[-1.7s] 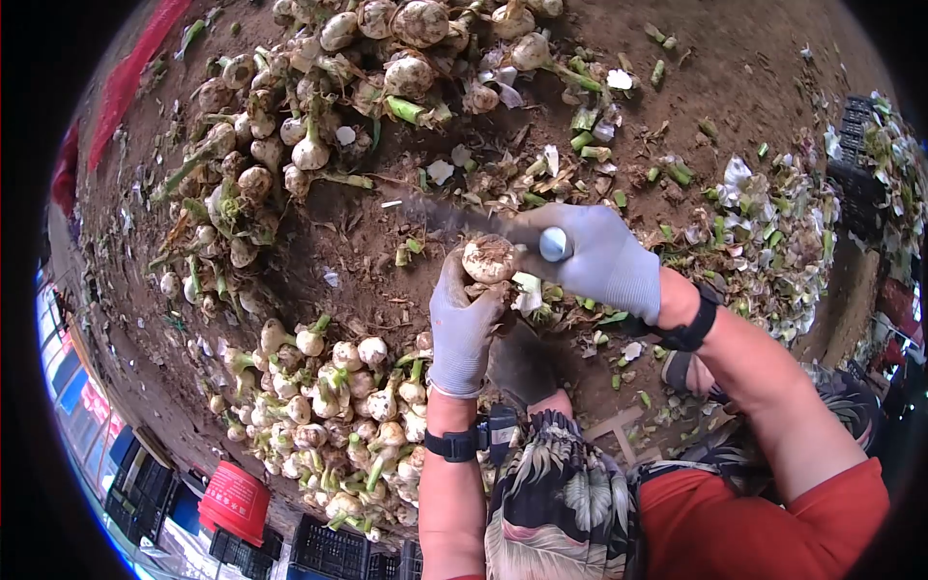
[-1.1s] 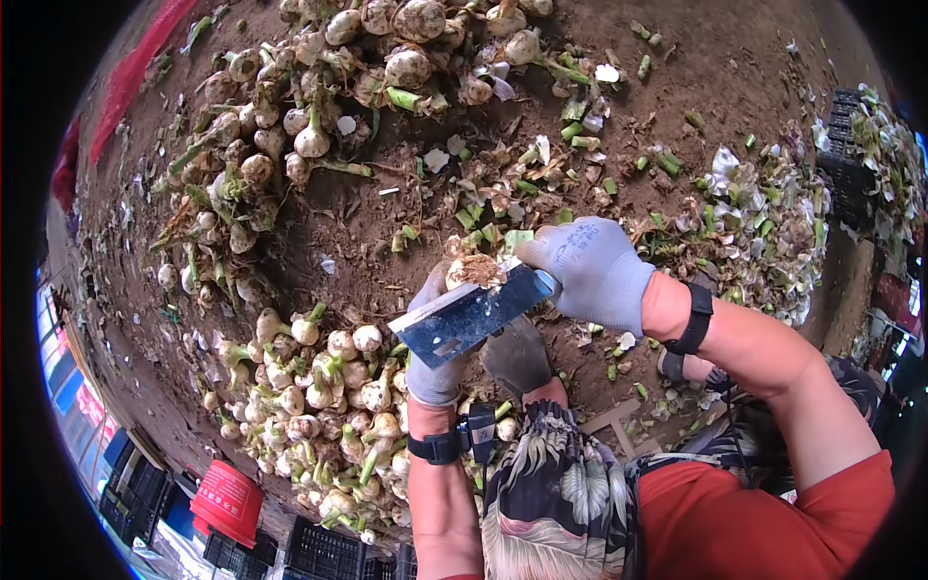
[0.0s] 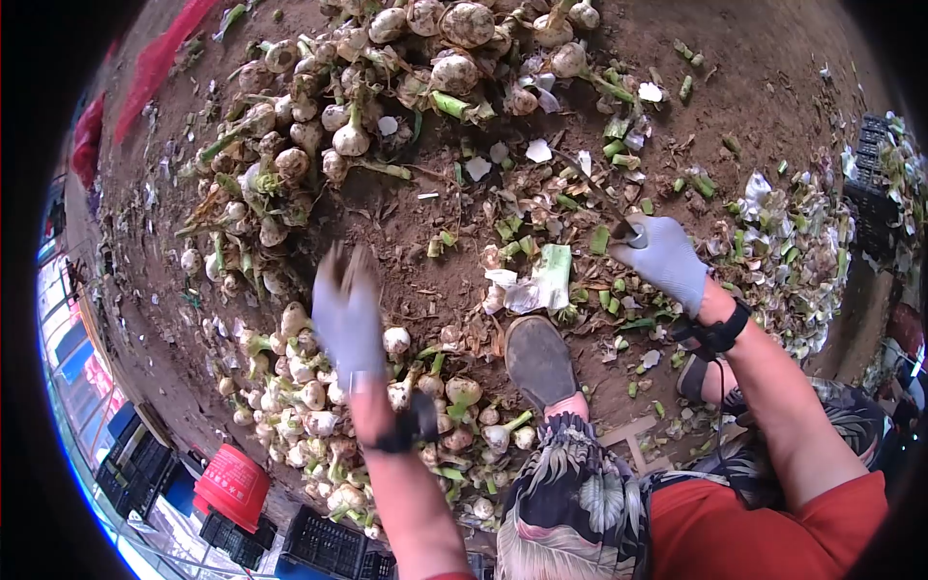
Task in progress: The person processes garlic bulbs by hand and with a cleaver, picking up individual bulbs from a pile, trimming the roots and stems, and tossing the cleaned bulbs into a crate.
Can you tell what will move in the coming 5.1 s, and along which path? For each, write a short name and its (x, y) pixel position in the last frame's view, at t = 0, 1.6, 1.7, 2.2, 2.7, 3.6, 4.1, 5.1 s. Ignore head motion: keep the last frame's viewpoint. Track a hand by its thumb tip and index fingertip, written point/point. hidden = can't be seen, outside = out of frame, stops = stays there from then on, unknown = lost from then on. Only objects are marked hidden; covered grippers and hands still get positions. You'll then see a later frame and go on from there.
cleaver: (594, 191) (486, 315) (529, 248) (503, 278) (608, 187) (460, 314) (469, 332) (613, 193)
garlic bulb with yellowish stem: (335, 165) (484, 302) (474, 331) (476, 326) hidden hidden hidden hidden
white garlic bulb: (349, 139) (349, 139) (349, 139) (349, 139) (349, 139) (465, 266) (464, 295) hidden
left hand: (361, 259)/(330, 254) (506, 340)/(487, 304) (516, 347)/(487, 306) (500, 340)/(523, 336) (428, 270)/(396, 220) (471, 298)/(441, 257) (474, 323)/(460, 291) (346, 407)/(325, 390)
right hand: (613, 250)/(622, 240) (577, 293)/(555, 280) (590, 278)/(576, 262) (567, 305)/(562, 298) (597, 258)/(600, 251) (538, 276)/(525, 266) (541, 292)/(521, 279) (613, 259)/(615, 256)

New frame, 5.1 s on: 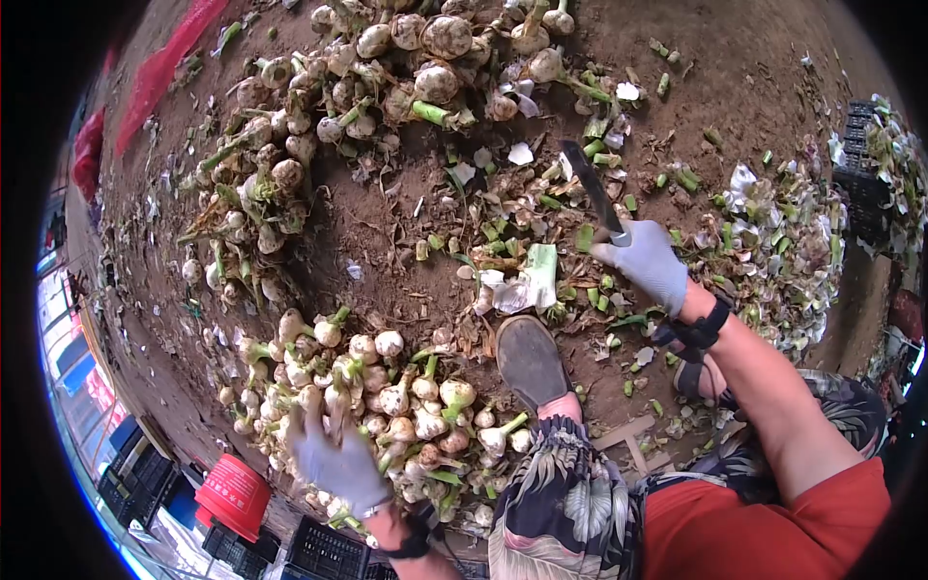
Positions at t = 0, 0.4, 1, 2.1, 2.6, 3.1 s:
cleaver: (592, 188) (590, 156) (475, 273) (516, 235) (588, 260) (726, 161)
garlic bulb with thick green stem: (396, 104) (415, 103) (470, 247) (487, 336) (300, 423) hidden
round dirty garlic bulb: (436, 81) (451, 81) (477, 100) stops
bunch of garlic trimmings: (531, 278) (531, 278) (531, 278) (531, 278) (531, 278) (648, 190)
left hand: (339, 405)/(319, 389) (451, 138)/(451, 136) (486, 290)/(476, 253) (475, 320)/(482, 306) (312, 444)/(291, 435) (607, 207)/(599, 179)
right hand: (595, 252)/(598, 251) (582, 224)/(585, 223) (548, 256)/(527, 235) (521, 323)/(509, 306) (579, 321)/(578, 317) (676, 193)/(676, 189)

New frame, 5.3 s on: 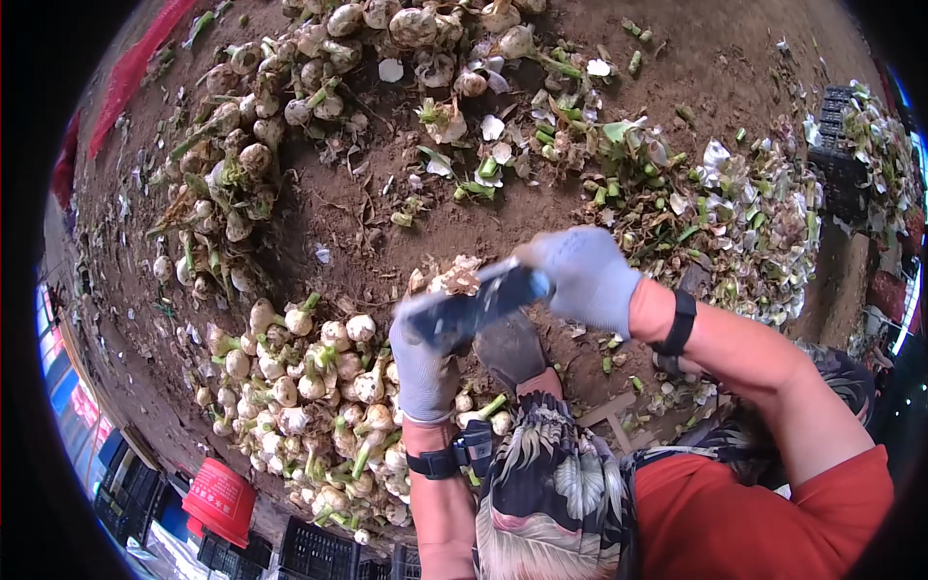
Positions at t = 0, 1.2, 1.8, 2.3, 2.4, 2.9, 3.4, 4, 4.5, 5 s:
cleaver: (471, 307) (588, 170) (515, 170) (440, 268) (441, 276) (476, 213) (449, 312) (486, 230) (492, 248) outside
round dirty garlic bulb: (458, 278) (336, 383) hidden hidden hidden hidden hidden hidden hidden hidden
garlic bulb with ragged skin: (445, 123) (445, 123) (453, 176) (458, 228) (455, 233) (469, 269) (463, 264) (444, 280) (416, 329) hidden
left hand: (463, 328)/(458, 298) (333, 379)/(325, 356) (457, 197)/(444, 175) (467, 272)/(463, 250) (467, 276)/(432, 231) (483, 270)/(461, 240) (470, 303)/(442, 270) (458, 290)/(453, 271) (448, 331)/(452, 330) (414, 67)/(397, 9)
right hand: (545, 276)/(530, 265) (576, 236)/(575, 229) (536, 209)/(536, 196) (524, 246)/(516, 236) (523, 249)/(512, 241) (527, 249)/(521, 234) (531, 285)/(520, 277) (559, 251)/(547, 240) (558, 262)/(551, 257) (568, 37)/(573, 28)

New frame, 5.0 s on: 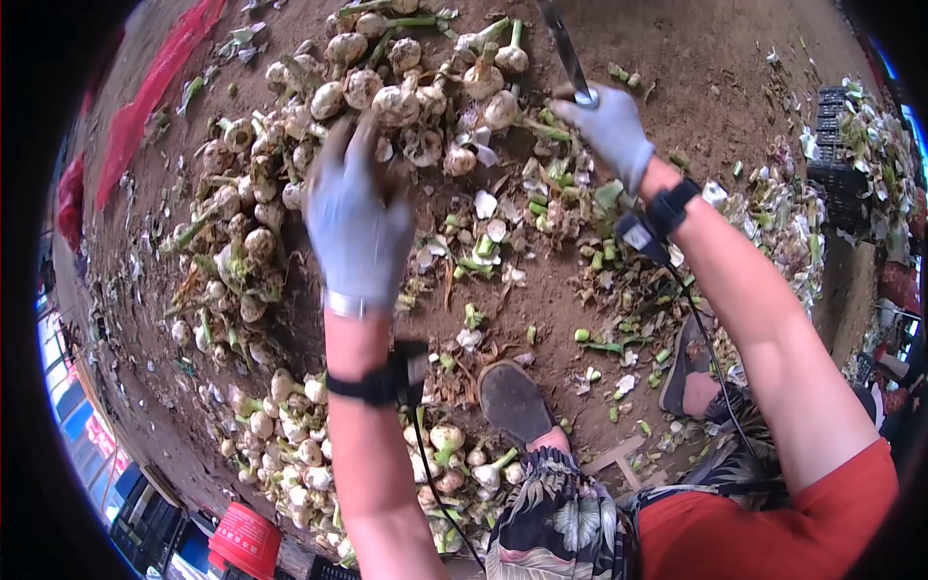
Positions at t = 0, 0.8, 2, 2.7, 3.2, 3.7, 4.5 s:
cleaver: (563, 46) (466, 142) (485, 329) (461, 432) (613, 297) (642, 239) hidden
large garlic bulb: (396, 106) (427, 276) (492, 463) (484, 445) hidden hidden hidden
pale round garlic bulb: hidden (477, 260) (477, 260) (477, 260) (477, 260) (468, 300) (462, 194)
left hand: (395, 173)/(367, 114) (434, 283)/(413, 266) (527, 488)/(486, 423) (491, 455)/(491, 436) (433, 419)/(404, 384) (481, 301)/(468, 301) (489, 236)/(460, 189)
right hand: (550, 107)/(555, 93) (494, 196)/(497, 174) (546, 346)/(537, 332) (540, 445)/(533, 424) (603, 365)/(607, 354) (627, 289)/(627, 285) (646, 283)/(653, 282)

